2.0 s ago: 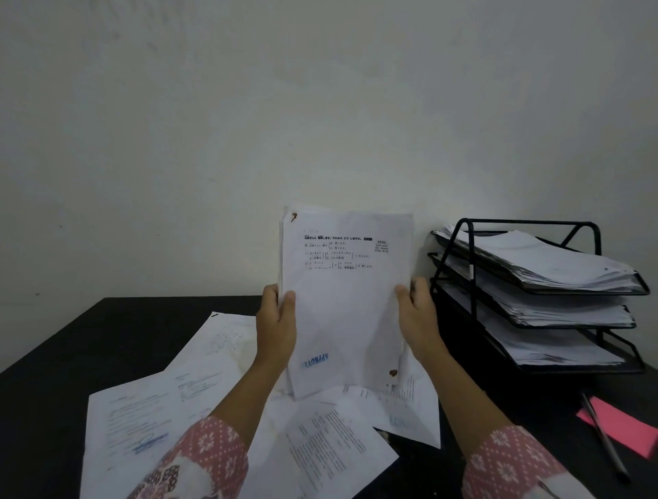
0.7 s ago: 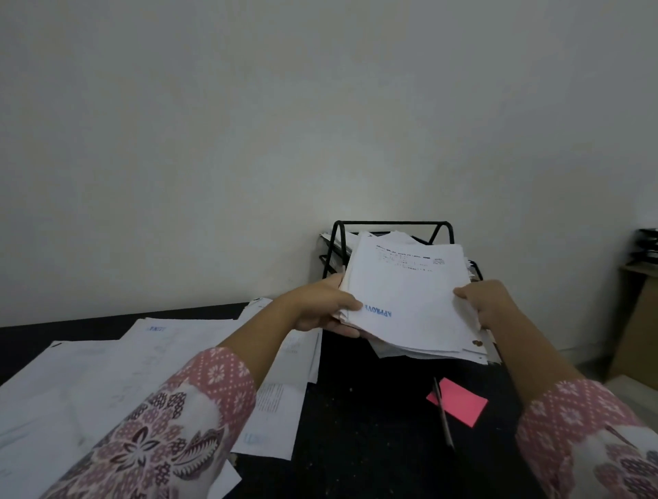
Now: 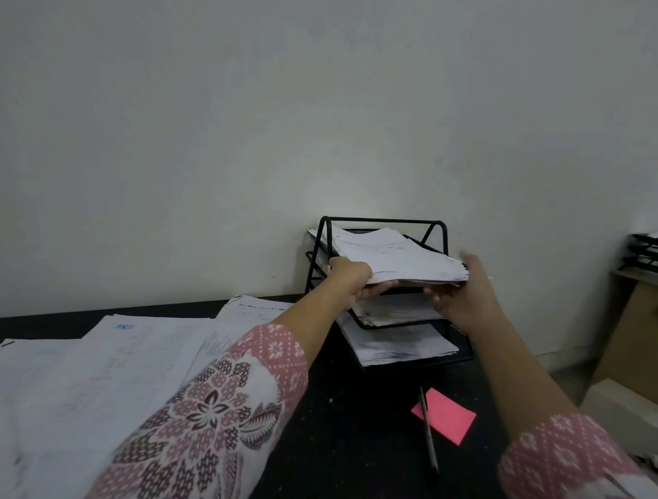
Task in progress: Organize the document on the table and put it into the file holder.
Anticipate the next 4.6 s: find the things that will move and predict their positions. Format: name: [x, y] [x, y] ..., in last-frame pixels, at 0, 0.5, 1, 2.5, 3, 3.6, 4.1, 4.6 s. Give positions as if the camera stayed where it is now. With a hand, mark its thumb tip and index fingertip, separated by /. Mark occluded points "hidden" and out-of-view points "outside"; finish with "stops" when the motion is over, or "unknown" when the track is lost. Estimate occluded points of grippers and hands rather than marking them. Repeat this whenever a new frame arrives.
paper stack with handwriting and approval stamp: [396, 257] [388, 251] [384, 253] [322, 261] stops
white letter with dark blue stamp: hidden hidden hidden [5, 449] [1, 405] outside [73, 389] [140, 384]
white sheet with faint writing: [118, 381] [118, 381] [118, 381] [118, 381] [118, 381] [123, 378] [132, 347] [184, 365]
left hand: [369, 277]/[358, 264] [361, 274]/[350, 262] [342, 290]/[339, 274] outside outside outside outside [49, 378]/[55, 373]
right hand: [454, 255]/[435, 267] [418, 263]/[426, 261] [410, 261]/[429, 260] [50, 419]/[58, 421] [117, 350]/[135, 380] [149, 399]/[164, 390] [166, 380]/[159, 377] [188, 377]/[189, 372]

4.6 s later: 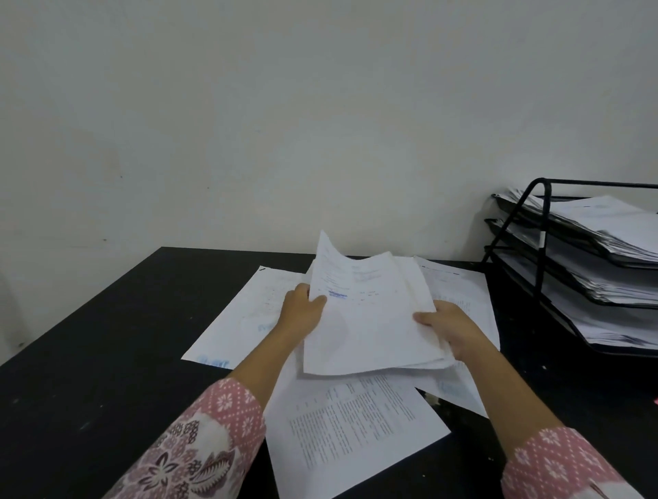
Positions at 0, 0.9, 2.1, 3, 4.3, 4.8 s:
white letter with dark blue stamp: [365, 314] [399, 295] [365, 308] [292, 319] [264, 316] [264, 316]
white sheet with faint writing: [416, 303] [453, 286] [419, 286] [345, 308] [342, 302] [342, 302]
white sheet with faint writing: hidden [327, 305] [289, 324] hidden hidden hidden
white stamped sheet with dark corner mark: [247, 319] [247, 319] [231, 325] hidden hidden hidden
printed papers with two text blocks and blue stamp: [463, 309] [463, 309] [463, 309] [463, 309] [436, 329] [444, 324]
left hand: [317, 295]/[314, 293] [306, 305]/[303, 304] [273, 310]/[262, 291] [253, 304]/[250, 282] [409, 328]/[375, 301] [410, 312]/[376, 298]
right hand: [416, 315]/[411, 311] [454, 318]/[449, 311] [420, 320]/[418, 312] [342, 329]/[346, 313] [445, 329]/[492, 317] [475, 318]/[479, 315]

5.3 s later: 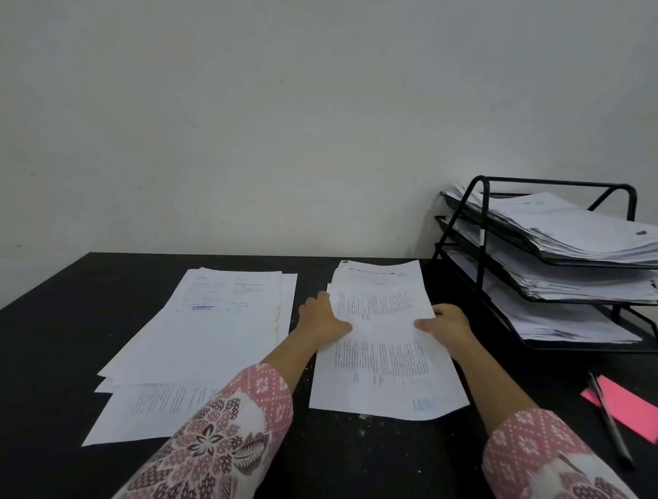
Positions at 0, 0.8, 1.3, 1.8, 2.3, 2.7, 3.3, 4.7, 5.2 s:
printed papers with two text blocks and blue stamp: [382, 334] [365, 320] [271, 299] [205, 295] [120, 370] [125, 378] [101, 355] [138, 289] [152, 293]
left hand: [351, 326]/[328, 301] [336, 294]/[332, 290] [301, 271]/[318, 279] [252, 268]/[246, 268] [183, 319]/[157, 314] [188, 329]/[154, 320] [198, 293]/[188, 281] [220, 210]/[226, 222] [227, 217]/[226, 223]
right hand: [416, 321]/[421, 317] [413, 271]/[411, 285] [357, 228]/[368, 228] [345, 241]/[350, 244] [271, 318]/[280, 322] [265, 336]/[285, 321] [290, 287]/[300, 268] [350, 215]/[357, 207] [352, 219]/[359, 209]

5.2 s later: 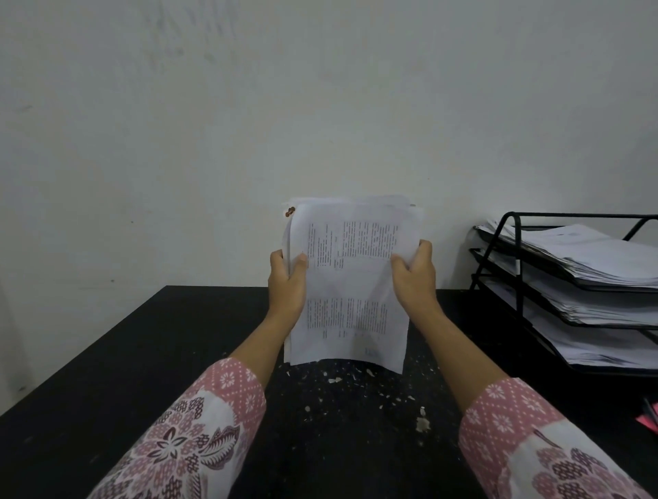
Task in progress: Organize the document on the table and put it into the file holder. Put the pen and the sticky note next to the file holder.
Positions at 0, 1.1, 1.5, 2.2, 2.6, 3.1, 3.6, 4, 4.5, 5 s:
printed papers with two text blocks and blue stamp: [350, 285] [394, 301] [465, 342] [562, 357] [591, 340] [604, 315] [597, 305] [602, 299] [596, 303] [602, 303]
left hand: [299, 253]/[296, 258] [351, 274]/[351, 269] [426, 309]/[424, 301] [514, 342]/[514, 338] [539, 349]/[546, 342] [556, 328]/[550, 315] [555, 305]/[533, 290] [583, 294]/[542, 279] [574, 304]/[558, 295] [592, 373]/[597, 365]
right hand: [399, 253]/[405, 244] [460, 264]/[461, 259] [547, 315]/[538, 301] outside/[653, 340] outside outside outside outside outside [647, 376]/outside

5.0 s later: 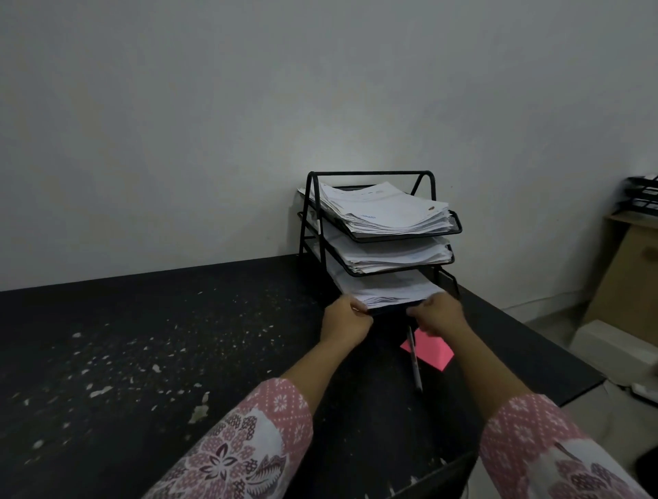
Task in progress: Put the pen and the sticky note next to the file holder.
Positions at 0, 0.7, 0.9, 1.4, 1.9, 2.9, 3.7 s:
pink sticky note: [430, 348] [429, 348] [423, 358] [389, 379] [342, 386] [267, 277] [266, 273]
dark pen: [414, 358] [437, 325] [436, 328] [392, 342] [355, 352] [302, 285] [284, 267]
left hand: [368, 318]/[368, 311] [351, 342]/[358, 340] [339, 343]/[347, 341] [333, 348]/[334, 341] [316, 374]/[309, 354] [256, 291]/[252, 275] [260, 276]/[255, 270]
right hand: [409, 310]/[419, 320] [414, 336]/[440, 325] [410, 351]/[437, 328] [376, 378]/[396, 344] [334, 370]/[333, 355] [288, 275]/[287, 274] [290, 266]/[292, 264]

